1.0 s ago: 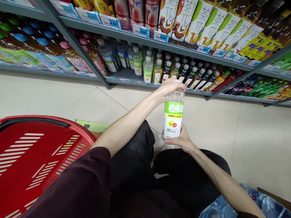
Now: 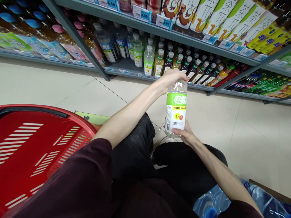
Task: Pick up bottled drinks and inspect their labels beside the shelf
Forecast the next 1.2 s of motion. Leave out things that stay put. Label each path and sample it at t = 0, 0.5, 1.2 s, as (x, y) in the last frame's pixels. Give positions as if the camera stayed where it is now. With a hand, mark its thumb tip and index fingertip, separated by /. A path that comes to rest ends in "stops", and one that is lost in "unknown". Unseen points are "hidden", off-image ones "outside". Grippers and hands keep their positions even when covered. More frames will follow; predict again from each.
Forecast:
clear bottle with green and white label: (176, 107) (187, 112) (172, 107)
left hand: (187, 80)/(184, 78) (193, 75)/(190, 76) (180, 76)/(171, 81)
right hand: (171, 131)/(171, 117) (199, 113)/(169, 114) (167, 126)/(175, 111)

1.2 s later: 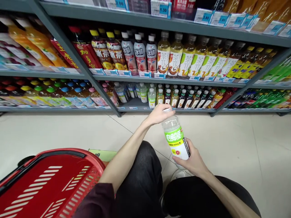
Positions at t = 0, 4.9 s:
clear bottle with green and white label: (175, 137) (145, 99)

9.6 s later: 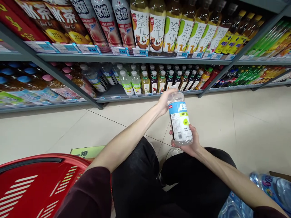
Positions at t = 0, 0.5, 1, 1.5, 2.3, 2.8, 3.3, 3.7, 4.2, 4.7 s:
clear bottle with blue and white label: (180, 119) (180, 122) (176, 122) (176, 122) (175, 122) (180, 125) stops
left hand: (178, 88)/(179, 91) (180, 89)/(179, 92) (179, 94)/(176, 96) (182, 93)/(182, 97) (181, 93)/(179, 95) (185, 93)/(185, 96) (186, 91)/(187, 96) (187, 95)/(183, 98) stops
right hand: (189, 124)/(173, 126) (190, 130)/(171, 132) (179, 131)/(170, 130) (175, 135)/(170, 130) (174, 135)/(172, 129) (183, 139)/(170, 133) (186, 142)/(170, 131) (175, 140)/(172, 129) stops

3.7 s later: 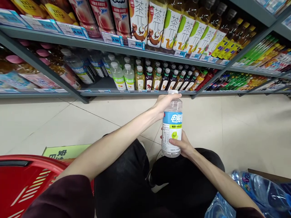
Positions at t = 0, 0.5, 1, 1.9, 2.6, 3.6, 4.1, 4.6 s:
clear bottle with blue and white label: (172, 126) (173, 126) (173, 126) (176, 132) (173, 131) (180, 125) (181, 126) (166, 144)
left hand: (183, 95)/(179, 98) (183, 96)/(179, 98) (184, 96)/(179, 97) (185, 99)/(183, 100) (187, 105)/(183, 107) (196, 125)/(189, 121) (190, 117)/(180, 114) (172, 138)/(169, 132)
right hand: (168, 142)/(166, 130) (169, 142)/(166, 130) (169, 142)/(167, 130) (180, 145)/(166, 135) (166, 139)/(168, 130) (165, 136)/(181, 120) (173, 132)/(185, 118) (158, 152)/(163, 140)

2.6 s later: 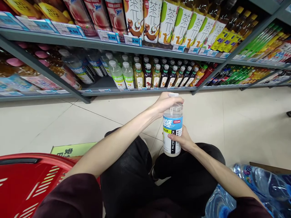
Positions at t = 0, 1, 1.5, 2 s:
clear bottle with blue and white label: (173, 127) (179, 120) (180, 122) (165, 139)
left hand: (186, 101)/(182, 102) (195, 120)/(188, 116) (188, 112)/(178, 110) (170, 132)/(167, 126)
right hand: (166, 135)/(168, 126) (165, 132)/(180, 116) (173, 127)/(185, 114) (159, 147)/(164, 135)

